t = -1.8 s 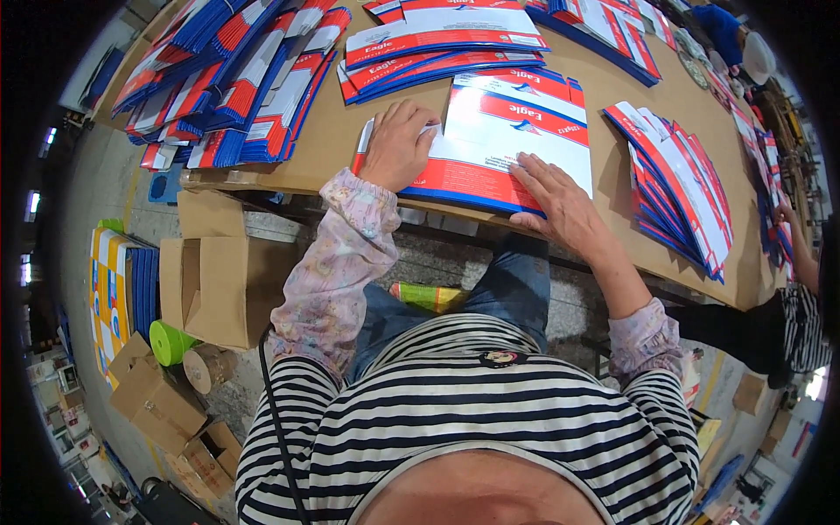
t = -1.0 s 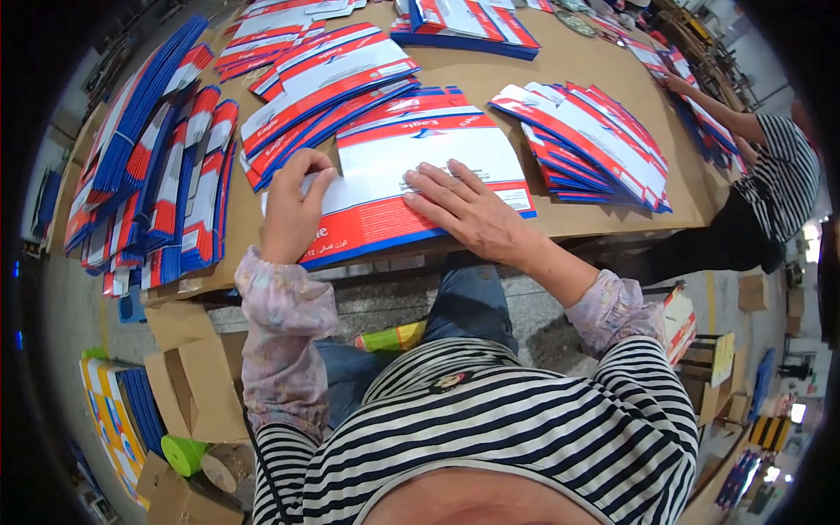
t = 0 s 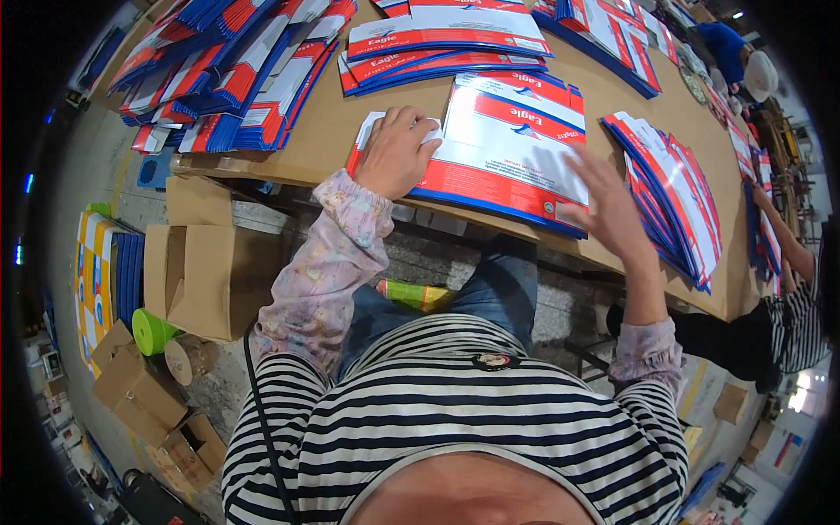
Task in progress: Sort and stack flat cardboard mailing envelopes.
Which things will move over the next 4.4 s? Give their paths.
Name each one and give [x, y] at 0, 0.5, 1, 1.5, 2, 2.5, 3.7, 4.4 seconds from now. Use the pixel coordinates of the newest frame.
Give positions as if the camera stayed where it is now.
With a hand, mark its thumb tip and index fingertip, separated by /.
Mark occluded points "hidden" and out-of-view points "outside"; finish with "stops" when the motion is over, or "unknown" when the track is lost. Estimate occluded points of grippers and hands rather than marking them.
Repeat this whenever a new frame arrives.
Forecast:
red, white and blue flat Eagle carton: [499, 155] [498, 149] [522, 60] [676, 188] [672, 185] [672, 185] hidden hidden
red, white and blue flat Eagle carton: hidden hidden [505, 157] [505, 157] [498, 148] [508, 137] [668, 183] [668, 183]
left hand: [433, 145]/[433, 125] [432, 136]/[433, 119] [401, 114]/[401, 104] [431, 148]/[426, 121] [428, 139]/[429, 119] [429, 92]/[428, 88] [429, 142]/[431, 123] [423, 130]/[421, 119]
right hand: [559, 211]/[568, 157] [507, 220]/[509, 167] [681, 168]/[671, 121] [672, 227]/[679, 209] [501, 232]/[497, 168] [540, 191]/[520, 146] [509, 228]/[512, 164] [500, 228]/[503, 169]

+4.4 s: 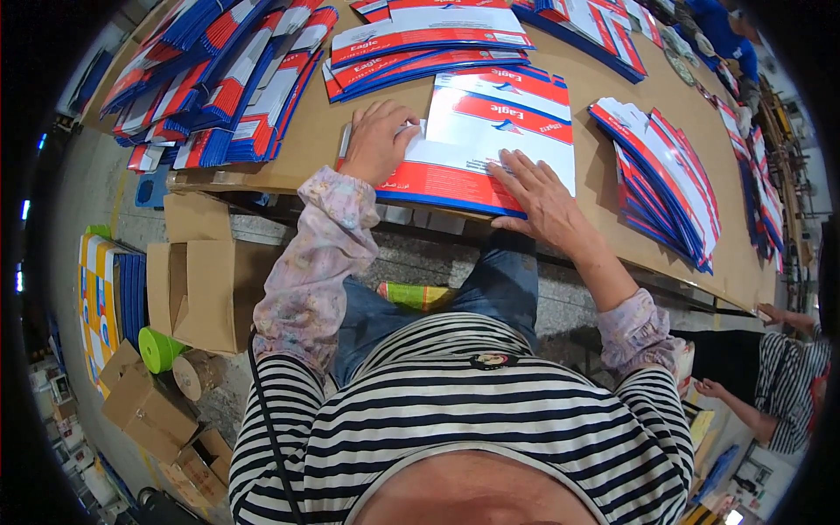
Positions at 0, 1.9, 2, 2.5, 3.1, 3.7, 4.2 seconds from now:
red, white and blue flat Eagle carton: [483, 147] [658, 165] [658, 165] [658, 165] hidden hidden hidden
red, white and blue flat Eagle carton: hidden [484, 146] [487, 143] [657, 58] [662, 163] [661, 166] hidden
red, white and blue flat Eagle carton: hidden hidden hidden [492, 152] [492, 152] [486, 147] [507, 114]
left hand: [413, 131]/[410, 120] [421, 130]/[416, 121] [422, 117]/[414, 111] [388, 113]/[389, 109] [420, 147]/[417, 126] [417, 137]/[413, 122] [381, 66]/[387, 62]
right hand: [496, 222]/[494, 164] [494, 217]/[492, 165] [505, 212]/[495, 166] [713, 153]/[702, 115] [604, 179]/[614, 142] [488, 219]/[482, 163] [574, 172]/[550, 129]

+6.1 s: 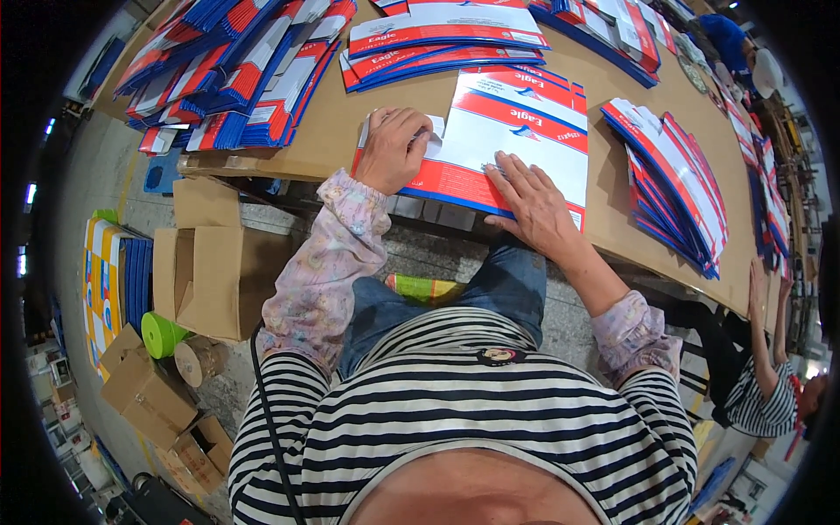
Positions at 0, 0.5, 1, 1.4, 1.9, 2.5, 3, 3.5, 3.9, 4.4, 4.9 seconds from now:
red, white and blue flat Eagle carton: [496, 152] [496, 153] [498, 153] [506, 134] outside [461, 22] stops
red, white and blue flat Eagle carton: hidden hidden hidden [499, 147] [499, 147] [499, 147] [500, 142] [509, 151] outside [686, 175] [690, 178]
left hand: [423, 137]/[426, 133] [414, 137]/[424, 134] [414, 140]/[423, 137] [343, 87]/[346, 82] [427, 149]/[420, 122] [437, 140]/[431, 114] [429, 125]/[429, 113] [422, 131]/[424, 121] [321, 99]/[338, 101] [391, 139]/[387, 132] [366, 82]/[335, 83]
right hand: [488, 219]/[490, 167] [488, 220]/[490, 167] [488, 220]/[491, 169] [563, 187]/[541, 146] [622, 2]/outside [495, 152]/[491, 95] [498, 207]/[502, 151] [514, 217]/[500, 176] [701, 151]/[701, 101] [689, 215]/[694, 205] [633, 132]/[646, 119]

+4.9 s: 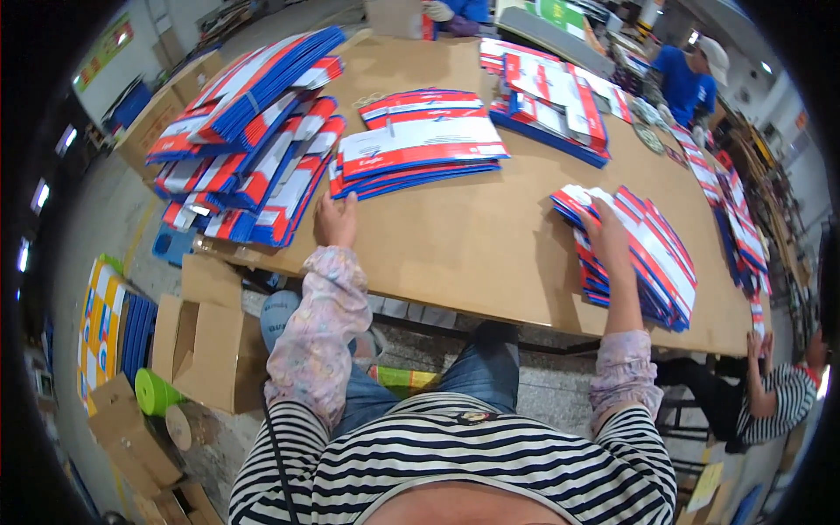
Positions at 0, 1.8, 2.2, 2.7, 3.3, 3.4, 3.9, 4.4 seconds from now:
stack of flat Eagle cartons: [423, 146] [458, 141] [477, 169] [478, 200] [475, 214] [468, 204] [448, 196] [439, 182]
left hand: [351, 194]/[327, 192] [342, 176]/[321, 166] [350, 183]/[339, 177] [334, 190]/[343, 198] [330, 179]/[346, 180] [326, 181]/[342, 177] [382, 216]/[385, 209] [365, 211]/[389, 208]
right hand: [582, 214]/[594, 199] [524, 164]/[531, 150] [526, 209]/[533, 186] [513, 252]/[521, 226] [501, 254]/[509, 239] [498, 254]/[505, 238] [468, 238]/[468, 232] [451, 245]/[448, 237]

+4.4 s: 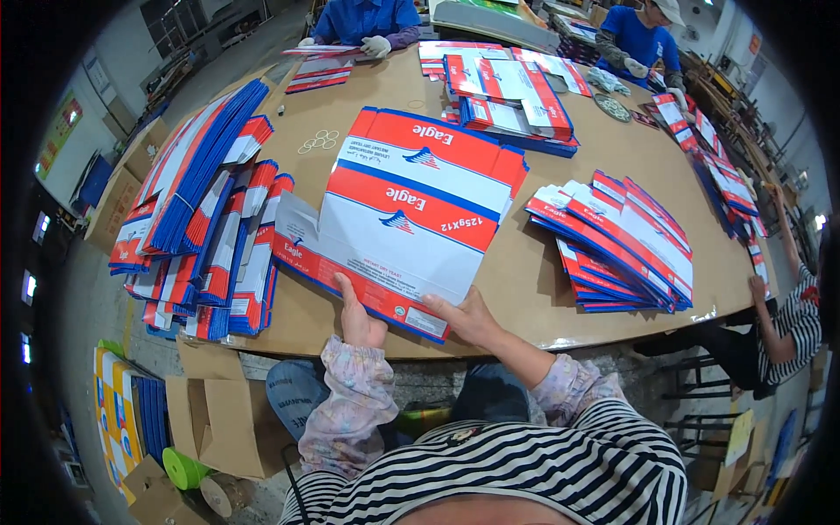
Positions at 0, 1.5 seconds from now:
stack of flat Eagle cartons: [400, 230] [449, 183]
left hand: [334, 275]/[359, 261] [404, 261]/[413, 245]
right hand: [428, 295]/[424, 282] [491, 215]/[485, 203]

